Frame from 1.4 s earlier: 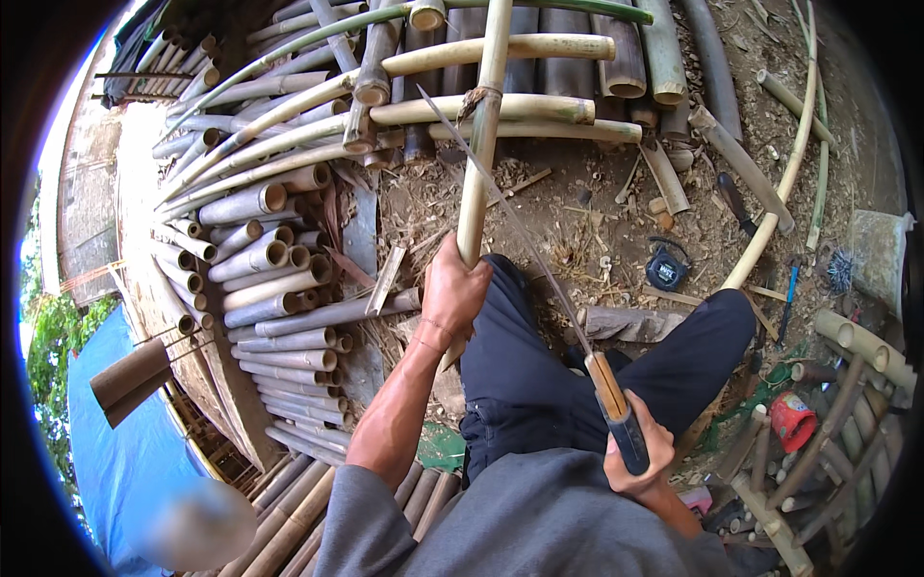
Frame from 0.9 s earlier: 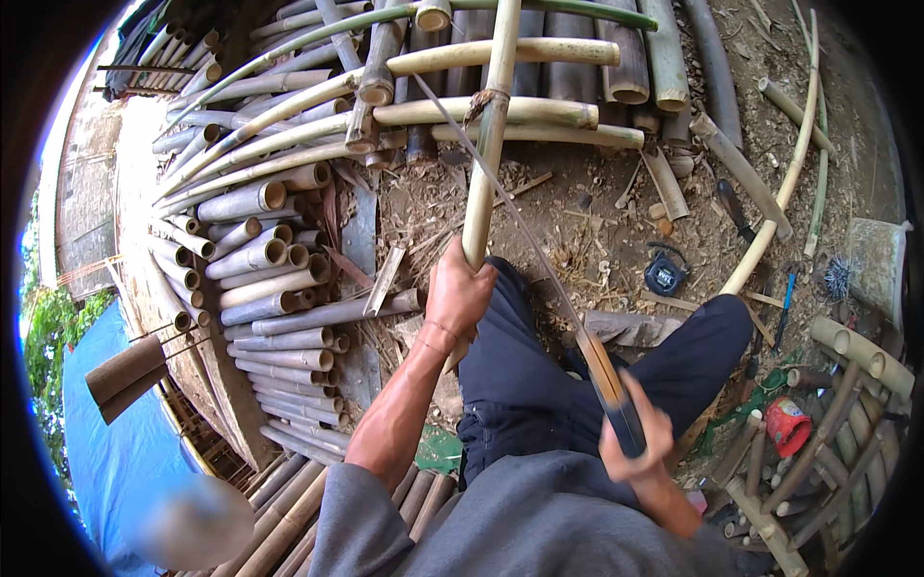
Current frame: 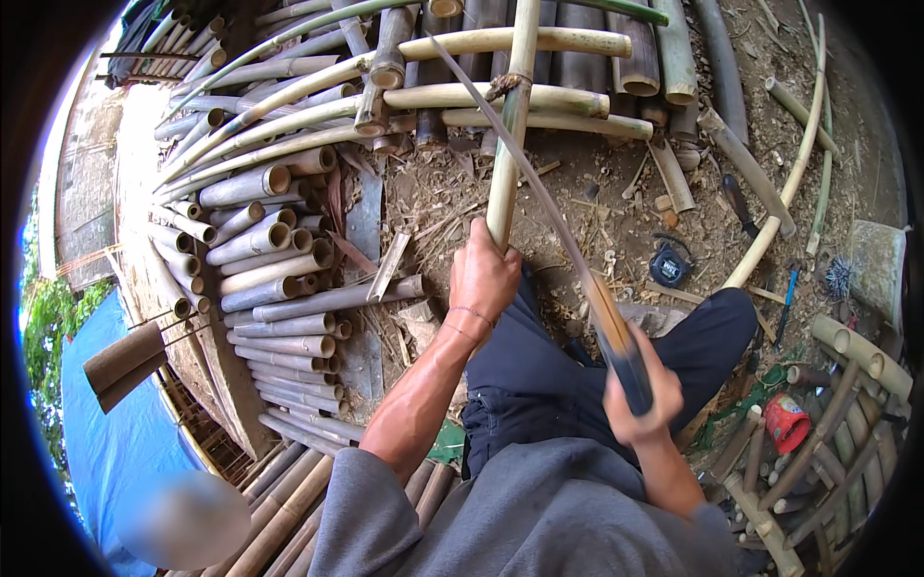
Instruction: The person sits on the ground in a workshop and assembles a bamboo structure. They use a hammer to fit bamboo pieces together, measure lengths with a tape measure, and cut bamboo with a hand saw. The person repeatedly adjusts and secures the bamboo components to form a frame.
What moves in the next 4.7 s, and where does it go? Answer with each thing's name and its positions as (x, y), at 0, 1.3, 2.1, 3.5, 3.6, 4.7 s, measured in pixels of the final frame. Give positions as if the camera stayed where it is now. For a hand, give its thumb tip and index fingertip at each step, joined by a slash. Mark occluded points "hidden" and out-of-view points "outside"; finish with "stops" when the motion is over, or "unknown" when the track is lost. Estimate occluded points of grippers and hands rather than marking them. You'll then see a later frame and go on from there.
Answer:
hand saw with orange and black handle: (576, 257) (550, 199) (571, 236) (539, 179) (546, 207) (565, 241)
right hand: (619, 372)/(634, 321) (599, 330)/(610, 276) (617, 348)/(632, 303) (594, 302)/(607, 252) (602, 333)/(616, 285) (607, 337)/(619, 294)

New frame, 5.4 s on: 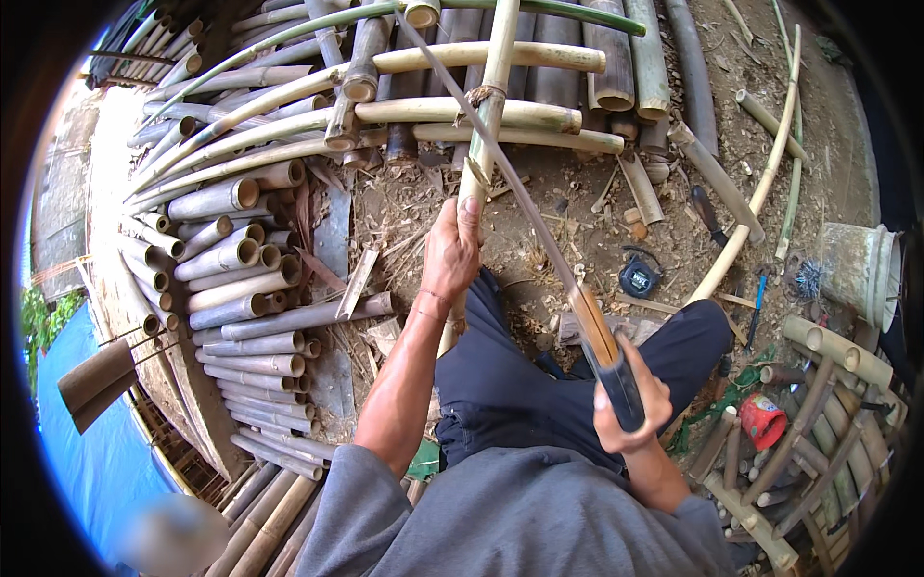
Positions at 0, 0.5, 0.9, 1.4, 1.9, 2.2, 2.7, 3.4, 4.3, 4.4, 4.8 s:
hand saw with orange and black handle: (557, 263) (574, 348) (510, 251) (537, 307) (568, 283) (556, 221) (829, 336) (763, 291) (761, 302) stops
long pale bamboo pole: (492, 95) (490, 96) (485, 97) (482, 72) (507, 58) outside stops
short pale bamboo piece: hidden hidden hidden hidden hidden (462, 302) (546, 303) (658, 341) (616, 339) (592, 318) (600, 319)
left hand: (471, 203)/(472, 226) (468, 197)/(472, 221) (457, 202)/(469, 230) (431, 177)/(457, 205) (464, 176)/(490, 199) (456, 230)/(499, 251) (560, 222)/(587, 244) (676, 302)/(680, 305) (613, 287)/(632, 291) (557, 268)/(582, 270) (618, 286)/(602, 285)
right hand: (606, 393)/(622, 337) (612, 468)/(632, 428) (562, 363)/(574, 315) (570, 431)/(591, 385) (599, 414)/(619, 374) (612, 365)/(636, 304) (809, 356)/(835, 352) (731, 353)/(745, 334) (662, 384)/(669, 383) (662, 408)/(667, 406) (709, 338)/(718, 317)

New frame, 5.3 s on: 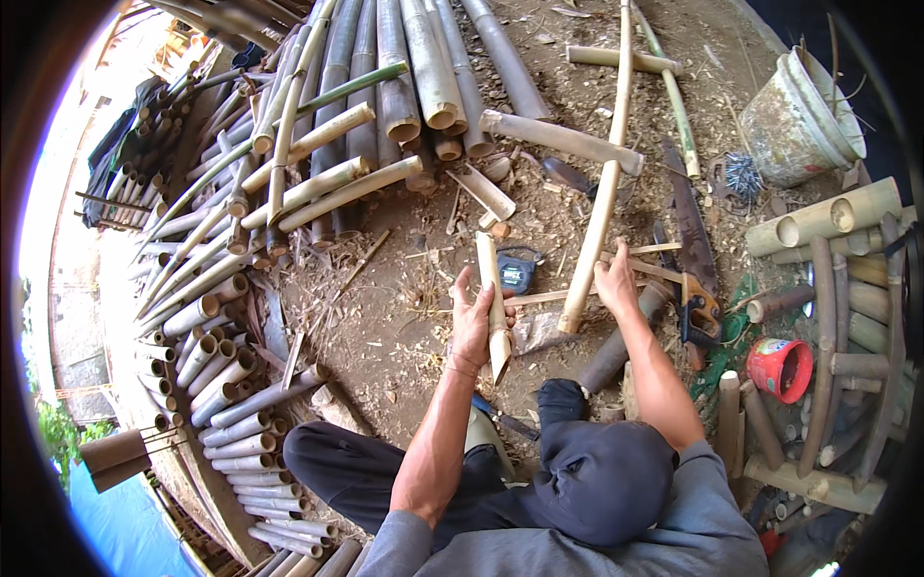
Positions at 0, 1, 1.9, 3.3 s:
short pale bamboo piece: (494, 306) (520, 271) (509, 264) (510, 269)
curved bamboo frame with crosspieces: (618, 133) (595, 189) (597, 203) (595, 204)
left hand: (485, 284)/(477, 269) (523, 254)/(519, 257) (512, 254)/(509, 256) (516, 260)/(513, 261)
right hand: (594, 254)/(601, 246) (549, 359)/(561, 336) (542, 367)/(555, 342) (539, 361)/(552, 339)

